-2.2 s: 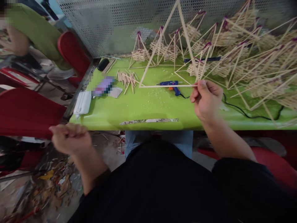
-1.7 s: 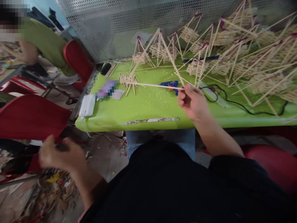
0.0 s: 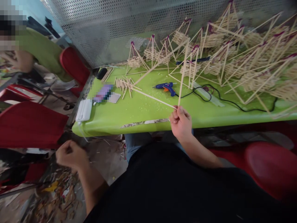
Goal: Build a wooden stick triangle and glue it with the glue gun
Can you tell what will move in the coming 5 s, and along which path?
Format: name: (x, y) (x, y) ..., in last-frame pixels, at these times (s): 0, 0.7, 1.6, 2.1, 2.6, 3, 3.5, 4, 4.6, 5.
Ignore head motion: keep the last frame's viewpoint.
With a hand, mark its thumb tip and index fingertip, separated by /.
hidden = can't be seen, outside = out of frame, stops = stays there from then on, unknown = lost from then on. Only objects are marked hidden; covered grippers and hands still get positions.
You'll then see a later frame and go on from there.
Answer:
wooden stick triangle: (166, 80) (171, 90) (149, 110) (140, 112) (148, 115) (149, 115) (135, 116) (88, 115) (117, 115) (125, 117)
left hand: (80, 137)/(78, 142) (133, 123)/(137, 125) (166, 123)/(165, 121) (161, 130)/(163, 129) (160, 140)/(164, 141) (159, 142)/(163, 143) (146, 141)/(150, 141) (114, 128)/(116, 126) (133, 133)/(136, 133) (141, 134)/(144, 134)
right hand: (179, 107)/(175, 111) (184, 114)/(180, 116) (161, 124)/(160, 132) (174, 113)/(168, 112) (173, 101)/(165, 105) (174, 102)/(173, 109) (211, 92)/(206, 100) (220, 98)/(213, 109) (220, 107)/(219, 114) (232, 119)/(247, 116)

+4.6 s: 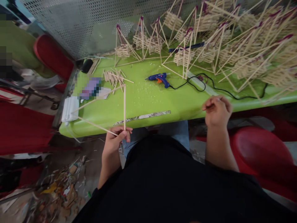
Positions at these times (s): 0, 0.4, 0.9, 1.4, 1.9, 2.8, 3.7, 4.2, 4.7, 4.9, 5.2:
wooden stick triangle: (106, 113) (117, 114) (113, 109) (135, 110) (123, 119) (76, 133) (89, 114) (91, 119) (96, 115) (99, 115) (112, 115)
left hand: (126, 130)/(130, 129) (135, 130)/(138, 130) (132, 118)/(132, 119) (135, 113)/(134, 113) (111, 111)/(114, 111) (88, 141)/(89, 134) (103, 121)/(104, 115) (104, 123)/(104, 116) (108, 119)/(107, 113) (112, 118)/(108, 111) (122, 121)/(113, 111)
right hand: (214, 96)/(212, 104) (225, 108)/(239, 104) (163, 86)/(169, 85) (150, 93)/(145, 89) (142, 100)/(140, 97) (151, 117)/(150, 100) unknown

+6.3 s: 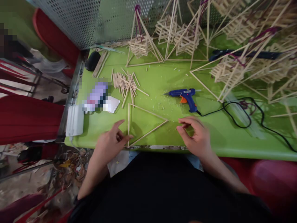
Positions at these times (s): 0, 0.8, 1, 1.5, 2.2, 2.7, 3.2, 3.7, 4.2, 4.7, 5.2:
thin wooden stick: hidden hidden hidden (148, 73) (151, 77) (143, 93) (158, 97) (223, 72) (191, 121) (170, 132) (170, 102)
thin wooden stick: hidden hidden hidden (143, 68) (141, 68) (157, 88) (171, 105) (229, 92) (190, 132) (180, 128) (172, 100)
thin wooden stick: hidden hidden hidden (151, 86) (153, 89) (145, 118) (141, 119) (228, 65) (196, 124) (173, 125) hidden
left hand: (131, 135)/(125, 119) (126, 86)/(128, 82) (126, 83)/(128, 78) (144, 79)/(141, 77) (145, 80)/(140, 78) (155, 94)/(152, 92) (164, 116)/(163, 114) (161, 111)/(161, 105) (162, 121)/(157, 117) (167, 125)/(159, 120) (162, 108)/(156, 112)
right hand: (178, 127)/(178, 122) (178, 128)/(175, 127) (179, 128)/(176, 127) (124, 118)/(119, 106) (118, 120)/(123, 113) (145, 109)/(146, 103) (154, 111)/(155, 100) (200, 95)/(186, 102) (158, 122)/(158, 124) (164, 121)/(164, 124) (163, 109)/(174, 114)

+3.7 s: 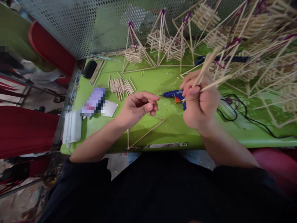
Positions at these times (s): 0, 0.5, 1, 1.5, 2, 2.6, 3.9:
thin wooden stick: (204, 70) (185, 112) (168, 125) (165, 99) (152, 109) (153, 107) (168, 87)
thin wooden stick: (211, 85) (185, 123) (176, 121) (167, 97) hidden hidden (173, 86)
thin wooden stick: (207, 64) (189, 114) (170, 118) hidden hidden hidden (169, 86)
left hand: (158, 107)/(158, 103) (160, 115)/(155, 115) (165, 119)/(157, 117) (159, 105)/(154, 111) (141, 96)/(137, 103) (139, 95)/(135, 101) (127, 113)/(131, 105)
right hand: (189, 89)/(179, 98) (157, 117)/(157, 118) (162, 116)/(162, 119) (160, 105)/(170, 110) (156, 113)/(155, 116) (160, 111)/(158, 113) (170, 93)/(169, 98)

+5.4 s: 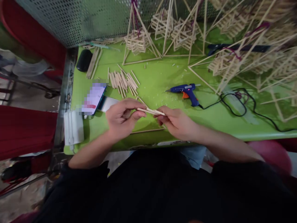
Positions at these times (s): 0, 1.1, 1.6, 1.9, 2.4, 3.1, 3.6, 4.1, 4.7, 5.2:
blue hot glue gun: (186, 91) (186, 92) (251, 32) (197, 74) (188, 105) (187, 106) (187, 106) (187, 106) (188, 94) (187, 84)
thin wooden stick: (151, 111) (119, 111) (105, 105) (125, 107) (137, 114) (141, 117) (142, 117) (142, 117) (138, 115) (127, 107)
thin wooden stick: (161, 113) (173, 122) stops
thin wooden stick: (158, 114) (186, 118) stops
left hand: (146, 114)/(145, 106) (113, 110)/(117, 106) (94, 100)/(98, 96) (136, 107)/(133, 103) (147, 113)/(147, 112) (151, 118)/(151, 117) (151, 118)/(150, 117) (149, 118)/(150, 116) (147, 116)/(146, 116) (138, 109)/(130, 107)
right hand: (158, 116)/(157, 120) (188, 102)/(196, 104) (218, 70)/(219, 71) (189, 89)/(182, 88) (196, 113)/(180, 119) (192, 115)/(184, 122) (192, 116)/(186, 121) (193, 115)/(187, 121) (182, 102)/(180, 105) (183, 89)/(192, 93)

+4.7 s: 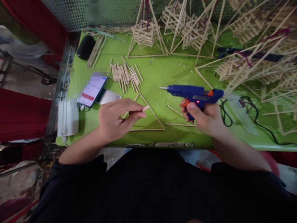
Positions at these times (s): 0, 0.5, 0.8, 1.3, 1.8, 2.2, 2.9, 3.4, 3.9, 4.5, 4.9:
blue hot glue gun: (195, 96) (192, 85) (187, 91) stops
thin wooden stick: (138, 113) (128, 103) (129, 105) (131, 109) (131, 112) (127, 114) (129, 110) (127, 110) (126, 110) (129, 109) (129, 108)
thin wooden stick: (185, 125) (185, 125) (185, 125) (182, 125) (189, 117) (149, 95) (148, 98) (146, 92) (141, 93) (137, 100) (136, 100)
left hand: (148, 115)/(147, 115) (139, 106)/(131, 103) (137, 108)/(128, 105) (138, 113)/(130, 109) (138, 116)/(131, 112) (137, 115)/(130, 112) (134, 113)/(129, 111) stops
right hand: (186, 104)/(184, 107) (187, 91)/(195, 96) (188, 105)/(193, 102) (179, 126)/(175, 125) (185, 119)/(184, 120) (150, 92)/(147, 93) (147, 98)/(146, 99) (147, 91)/(142, 88) (142, 93)/(136, 90) (137, 99)/(135, 97) (137, 100)/(134, 97)

